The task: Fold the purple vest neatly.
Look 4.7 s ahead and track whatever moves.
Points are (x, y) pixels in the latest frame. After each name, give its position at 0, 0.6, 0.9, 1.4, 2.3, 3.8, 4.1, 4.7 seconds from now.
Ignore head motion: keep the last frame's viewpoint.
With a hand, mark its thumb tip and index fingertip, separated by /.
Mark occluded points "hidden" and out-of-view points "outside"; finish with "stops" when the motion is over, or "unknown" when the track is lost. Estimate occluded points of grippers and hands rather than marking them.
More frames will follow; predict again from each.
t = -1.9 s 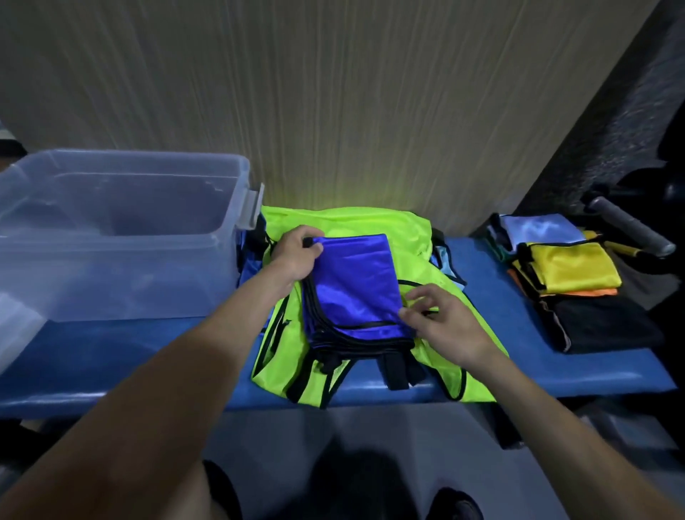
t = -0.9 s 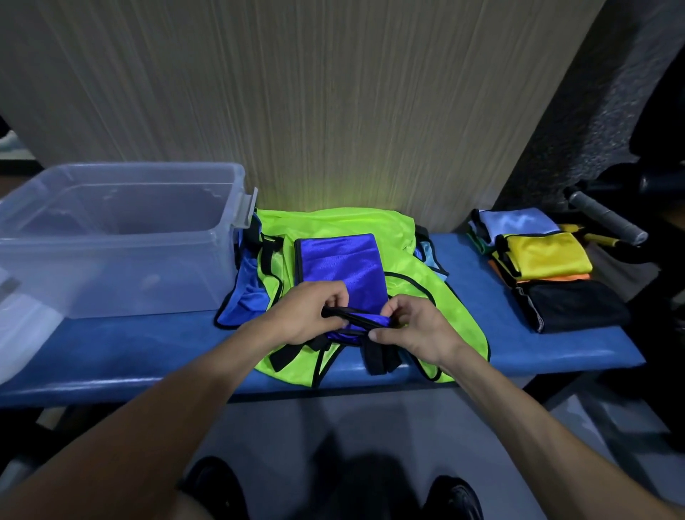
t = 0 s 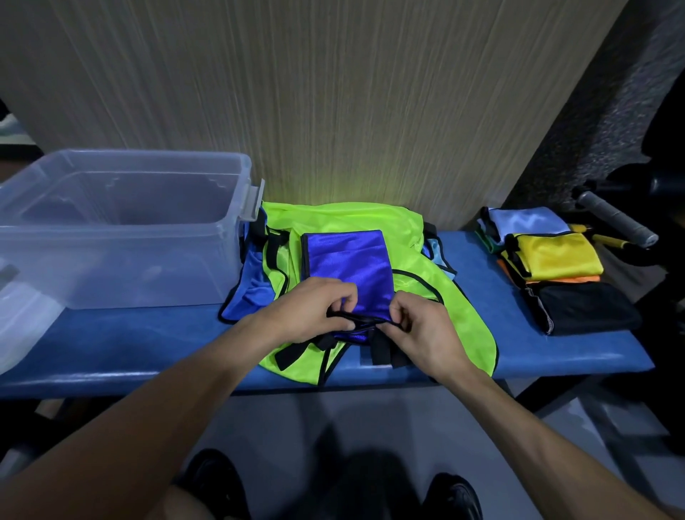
purple vest: (349, 276) (349, 281) (350, 282) (357, 279) (355, 283) (357, 287) stops
left hand: (353, 325)/(345, 313) (363, 342)/(382, 307) (372, 365)/(377, 342) (391, 334)/(382, 331) (354, 344)/(349, 354) (319, 364)/(317, 345) (314, 369)/(298, 359) (297, 381)/(291, 355)
right hand: (382, 326)/(404, 323) (403, 356)/(407, 345) (395, 382)/(393, 356) (397, 361)/(399, 357) (382, 325)/(391, 325) (364, 345)/(374, 331) (364, 346)/(378, 335) (360, 350)/(360, 314)

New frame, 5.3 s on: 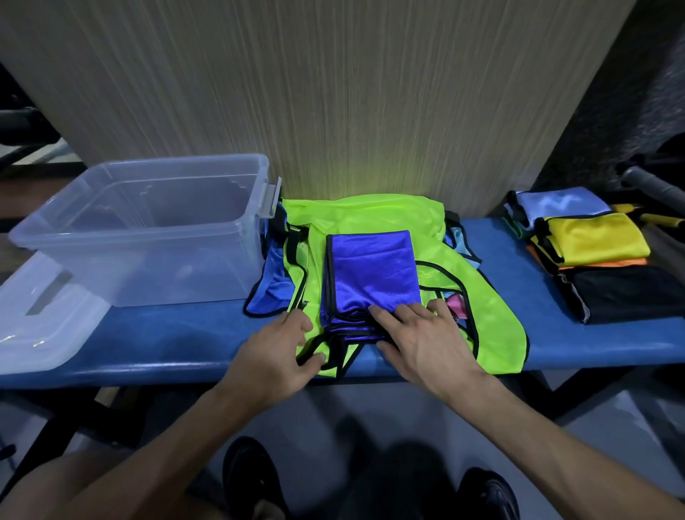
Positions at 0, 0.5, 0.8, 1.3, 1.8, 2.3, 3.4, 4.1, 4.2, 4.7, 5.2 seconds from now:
purple vest: (370, 282) (370, 283) (371, 282) (371, 283) (371, 282) (372, 280) (373, 284) (381, 300) (381, 298) (374, 298) (375, 296)
left hand: (327, 359)/(309, 337) (324, 340)/(317, 337) (318, 338)/(309, 339) (336, 358)/(344, 349) (338, 364)/(342, 357) (333, 305)/(332, 313) (334, 307)/(341, 305) (339, 290)/(317, 310) (339, 282)/(319, 304) (340, 275)/(327, 302) (339, 267)/(344, 276)
right hand: (382, 343)/(380, 307) (383, 343)/(382, 309) (383, 343)/(381, 310) (383, 344)/(380, 310) (382, 345)/(376, 308) (385, 350)/(372, 312) (406, 311)/(399, 303) (411, 294)/(406, 301) (410, 283)/(405, 290) (408, 271)/(409, 271) (410, 266)/(412, 275)

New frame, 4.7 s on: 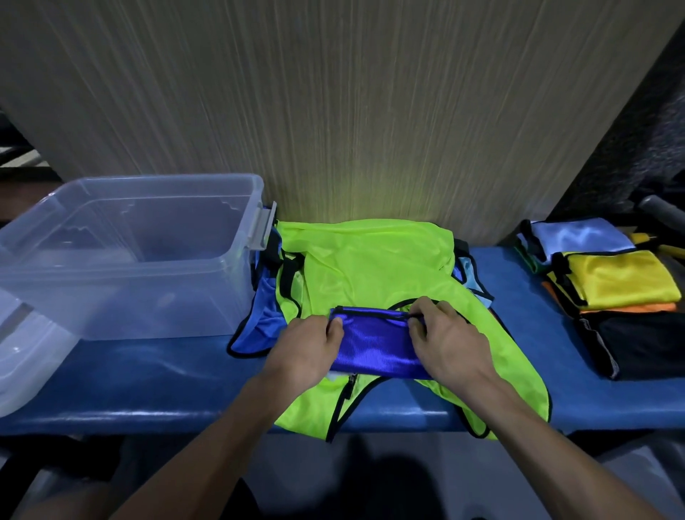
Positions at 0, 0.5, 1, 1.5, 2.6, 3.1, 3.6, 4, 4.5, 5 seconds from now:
purple vest: (376, 342) (376, 338) (373, 336) (371, 337) (374, 336) (375, 335) (376, 336) (397, 340) (393, 338) (390, 334)
left hand: (338, 315)/(322, 346) (337, 305)/(342, 315) (339, 289)/(350, 295) (332, 316)/(322, 336) (346, 311)/(339, 330) (350, 300)/(349, 292) (345, 293)/(337, 310) (366, 331)/(384, 307) (363, 331)/(368, 298) (352, 333)/(362, 301)
right hand: (415, 313)/(414, 311) (416, 306)/(418, 316) (421, 303)/(419, 311) (421, 304)/(421, 313) (421, 305)/(425, 315) (419, 302)/(423, 313) (419, 300)/(422, 311) (416, 298)/(431, 309) (406, 312)/(424, 339) (396, 302)/(422, 313)

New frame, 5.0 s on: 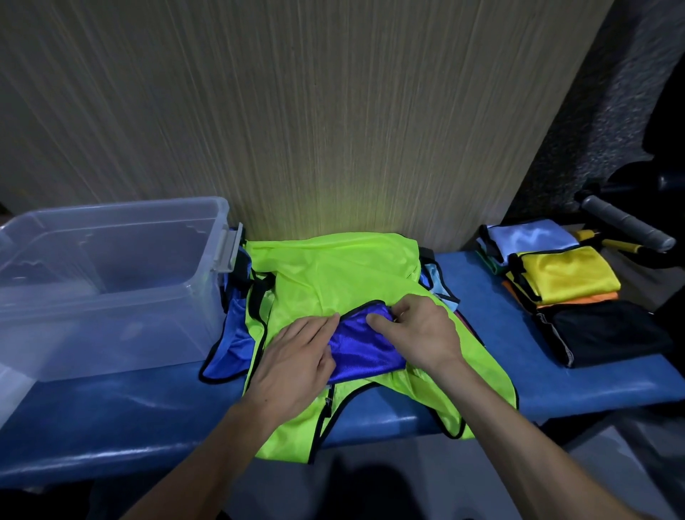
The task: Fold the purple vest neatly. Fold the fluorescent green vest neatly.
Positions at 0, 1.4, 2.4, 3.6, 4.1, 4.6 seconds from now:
purple vest: (363, 344) (436, 331) (615, 330) (586, 325) (623, 332) (623, 332)
fluorescent green vest: (342, 297) (342, 297) (342, 297) (342, 297) (342, 297) (342, 321)
left hand: (326, 348)/(335, 314) (394, 306)/(398, 324) (617, 310)/(608, 290) (452, 334)/(457, 304) (313, 477)/(308, 415) (306, 411)/(311, 385)
right hand: (367, 313)/(393, 321) (443, 301)/(462, 280) (638, 293)/(639, 289) (604, 296)/(612, 295) (450, 465)/(448, 383) (467, 355)/(453, 345)

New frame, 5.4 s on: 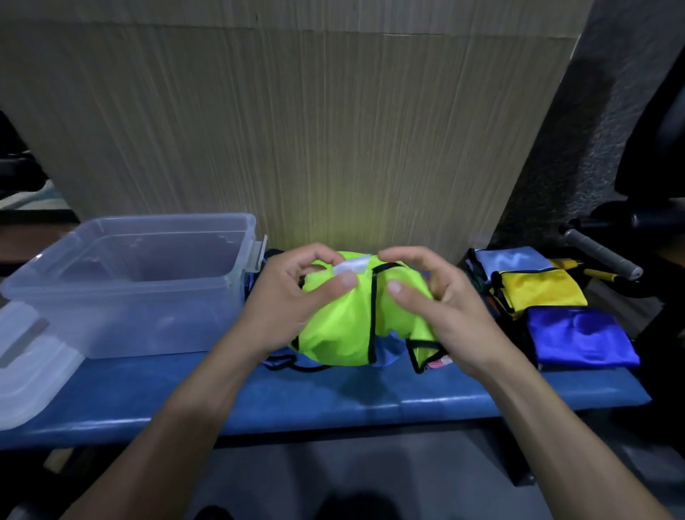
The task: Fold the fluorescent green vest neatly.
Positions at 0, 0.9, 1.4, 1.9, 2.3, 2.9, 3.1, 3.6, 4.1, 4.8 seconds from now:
fluorescent green vest: (353, 316) (423, 310) (368, 327) (355, 348) (362, 350) (361, 342) (358, 335) (340, 340) (343, 352) (355, 346)
left hand: (359, 275)/(348, 277) (326, 326)/(335, 318) (299, 250)/(313, 249) (330, 313)/(333, 297) (358, 321)/(361, 321) (356, 307)/(354, 301) (318, 262)/(320, 272) (289, 237)/(303, 256) (326, 263)/(327, 263) (311, 395)/(281, 379)
right hand: (386, 284)/(379, 265) (490, 230)/(467, 237) (403, 242)/(420, 231) (372, 333)/(385, 298) (390, 308)/(390, 311) (425, 293)/(432, 298) (443, 339)/(456, 346) (458, 278)/(458, 282) (358, 281)/(360, 299) (385, 274)/(382, 282)

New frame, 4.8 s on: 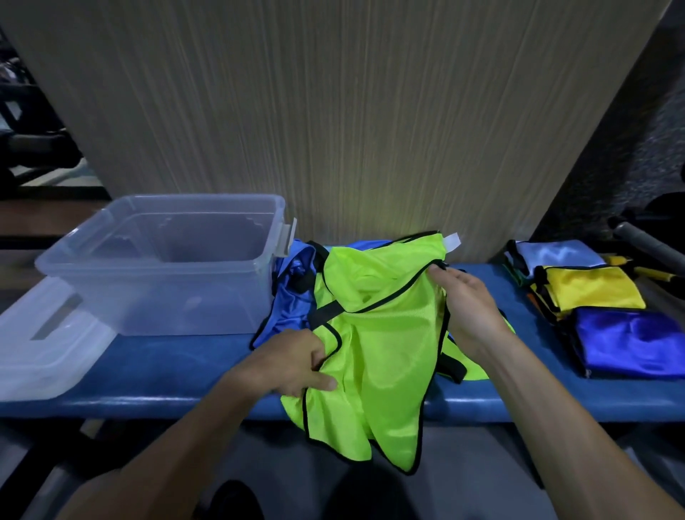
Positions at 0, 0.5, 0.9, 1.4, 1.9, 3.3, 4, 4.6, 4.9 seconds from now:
fluorescent green vest: (383, 338) (373, 345) (391, 343) (389, 351) (389, 358) (464, 271) (430, 313) (398, 303) (418, 274)
left hand: (339, 387)/(308, 369) (326, 288)/(337, 301) (399, 311)/(379, 329) (403, 282)/(381, 318) (386, 306)/(398, 325) outside unknown
right hand: (423, 266)/(418, 273) (411, 276)/(398, 294) (407, 248)/(440, 287) (409, 264)/(407, 292) (402, 296)/(394, 280) (538, 71)/(541, 100) unknown

